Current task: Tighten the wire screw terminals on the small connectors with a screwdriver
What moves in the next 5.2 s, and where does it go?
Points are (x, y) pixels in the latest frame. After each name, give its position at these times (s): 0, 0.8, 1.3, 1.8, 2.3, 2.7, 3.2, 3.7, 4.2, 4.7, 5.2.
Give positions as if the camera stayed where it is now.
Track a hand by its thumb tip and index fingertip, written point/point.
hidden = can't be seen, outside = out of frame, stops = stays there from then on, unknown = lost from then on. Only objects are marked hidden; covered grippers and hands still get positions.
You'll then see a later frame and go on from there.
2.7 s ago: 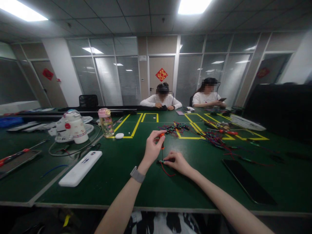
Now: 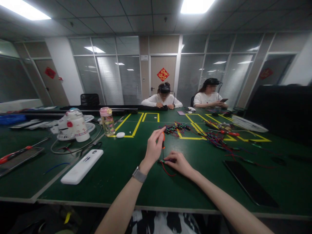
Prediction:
left hand: (164, 135)/(166, 128) (163, 136)/(166, 128) (167, 138)/(169, 131) (168, 139)/(169, 133) (162, 136)/(163, 131) (161, 135)/(162, 130) (160, 135)/(161, 129) (165, 136)/(168, 129) (161, 134)/(165, 127) (164, 135)/(166, 130) (166, 137)/(166, 132)

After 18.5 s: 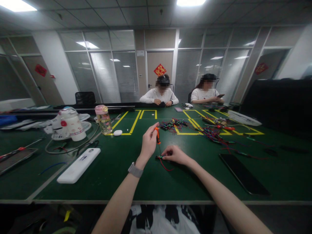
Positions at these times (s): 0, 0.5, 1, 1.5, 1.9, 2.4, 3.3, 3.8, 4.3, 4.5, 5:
left hand: (157, 129)/(160, 123) (162, 132)/(162, 129) (160, 131)/(161, 126) (159, 130)/(163, 123) (159, 131)/(163, 127) (163, 132)/(163, 128) (158, 130)/(162, 125) stops

